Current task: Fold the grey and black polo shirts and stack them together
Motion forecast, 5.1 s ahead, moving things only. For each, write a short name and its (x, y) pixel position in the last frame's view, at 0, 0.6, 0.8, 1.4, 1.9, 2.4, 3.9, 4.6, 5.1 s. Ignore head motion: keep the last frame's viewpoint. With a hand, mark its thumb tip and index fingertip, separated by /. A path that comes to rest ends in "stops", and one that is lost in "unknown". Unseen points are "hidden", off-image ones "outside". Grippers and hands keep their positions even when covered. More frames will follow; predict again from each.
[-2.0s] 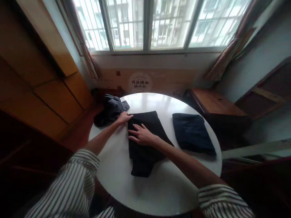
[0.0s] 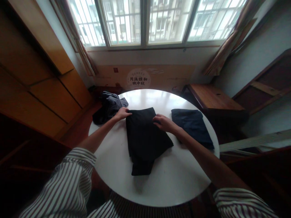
black polo shirt: (146, 138) (148, 144) (148, 146) (148, 147) (148, 149) (148, 150) (149, 133) stops
left hand: (133, 114)/(130, 114) (135, 135)/(138, 125) (129, 134)/(133, 130) (130, 139)/(136, 138) (133, 148)/(138, 151) (138, 143)/(137, 138) (137, 129)/(137, 122) (134, 122)/(135, 121) (143, 127)/(148, 122)
right hand: (154, 123)/(151, 121) (160, 122)/(155, 122) (165, 129)/(158, 128) (170, 137)/(158, 135) (171, 150)/(160, 145) (158, 136)/(149, 126) (159, 128)/(163, 120) (164, 122)/(161, 116) (144, 141)/(142, 128)

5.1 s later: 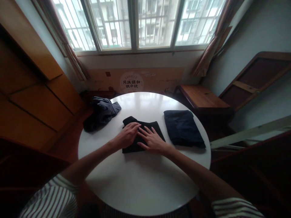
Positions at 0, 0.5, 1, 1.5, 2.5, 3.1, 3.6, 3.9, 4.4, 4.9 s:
black polo shirt: (143, 136) (142, 136) (143, 134) (132, 132) (134, 141) (141, 139) (184, 124) (186, 125) (184, 125) (179, 126)
left hand: (136, 132)/(141, 126) (126, 139)/(136, 137) (131, 151)/(138, 145) (128, 116)/(128, 108) (138, 123)/(137, 124) (142, 122)/(143, 117) (184, 107)/(186, 100) (197, 133)/(191, 123) (194, 147)/(196, 133) (195, 151)/(195, 137)
right hand: (138, 145)/(136, 132) (154, 150)/(155, 132) (144, 147)/(138, 141) (148, 141)/(145, 134) (143, 165)/(134, 152) (150, 139)/(149, 132) (191, 124)/(187, 117) unknown

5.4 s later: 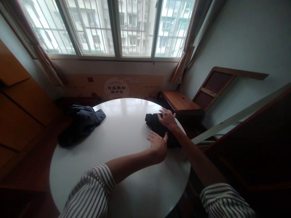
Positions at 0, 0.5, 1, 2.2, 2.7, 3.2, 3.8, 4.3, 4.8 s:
black polo shirt: (164, 128) (168, 128) (167, 126) (171, 127) stops
grey polo shirt with white trim: (86, 119) (86, 119) (86, 119) (93, 105) (137, 136) (128, 128) (123, 138) (127, 143) (129, 153)
left hand: (165, 146)/(166, 134) (167, 140)/(170, 131) (169, 143)/(168, 131) (103, 103)/(103, 100) (127, 129)/(128, 125) (102, 124)/(101, 122) (116, 134)/(114, 128) (141, 165)/(138, 166) (142, 141)/(147, 135)
right hand: (157, 115)/(159, 111) (171, 122)/(173, 116) (161, 120)/(163, 114) (146, 138)/(146, 143) (145, 135)/(146, 123) (151, 131)/(150, 130) (150, 135)/(147, 131) (145, 140)/(147, 122) (143, 143)/(139, 131)

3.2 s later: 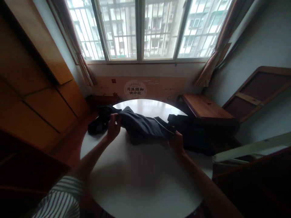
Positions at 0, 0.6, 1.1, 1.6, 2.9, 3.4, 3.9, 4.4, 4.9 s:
grey polo shirt with white trim: (143, 127) (138, 136) (141, 142) (142, 151) (151, 136) (138, 128) (140, 128) (145, 143) (144, 148)
left hand: (121, 120)/(121, 118) (132, 131)/(131, 125) (153, 164)/(151, 165) (156, 141)/(162, 137) (108, 125)/(109, 125) (131, 122)/(131, 120) (129, 134)/(131, 131) (112, 142)/(117, 142) (134, 116)/(132, 111)
right hand: (166, 133)/(166, 133) (165, 138)/(162, 133) (160, 141)/(163, 124) (157, 144)/(154, 131) (189, 101)/(184, 103) (165, 122)/(165, 124) (151, 145)/(147, 147) (182, 149)/(183, 155) (150, 121)/(154, 117)

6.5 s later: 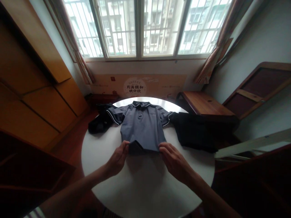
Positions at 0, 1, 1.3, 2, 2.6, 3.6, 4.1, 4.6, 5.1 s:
grey polo shirt with white trim: (142, 127) (142, 135) (142, 135) (142, 146) (143, 148) (147, 145) (147, 144) (143, 143) (145, 142)
left hand: (127, 147)/(132, 146) (131, 158)/(126, 158) (130, 159)/(129, 162) (101, 182)/(109, 179) (142, 116)/(141, 112) unknown
right hand: (162, 153)/(158, 154) (160, 154)/(154, 145) (144, 163)/(137, 153) (196, 184)/(182, 173) (143, 120)/(143, 115) (168, 112)/(169, 111) (177, 100)/(178, 100) (173, 185)/(169, 168) (194, 182)/(181, 176)

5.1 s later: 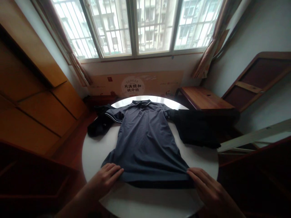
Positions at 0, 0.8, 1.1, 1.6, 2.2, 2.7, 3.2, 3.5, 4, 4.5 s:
left hand: (116, 178)/(128, 172) (92, 184)/(101, 186) (104, 148)/(102, 153) (108, 106)/(106, 107) (111, 105)/(111, 100) (127, 109)/(126, 106) (127, 104)/(128, 102) (133, 112)/(136, 109) (113, 190)/(127, 179) (97, 186)/(113, 177)
right hand: (198, 181)/(184, 175) (212, 187)/(195, 179) (198, 173)/(184, 169) (124, 175)/(117, 159) (121, 203)/(112, 180) (151, 105)/(150, 107) (153, 100)/(154, 102) (149, 115)/(148, 110) (184, 187)/(171, 174) (198, 176)/(182, 170)

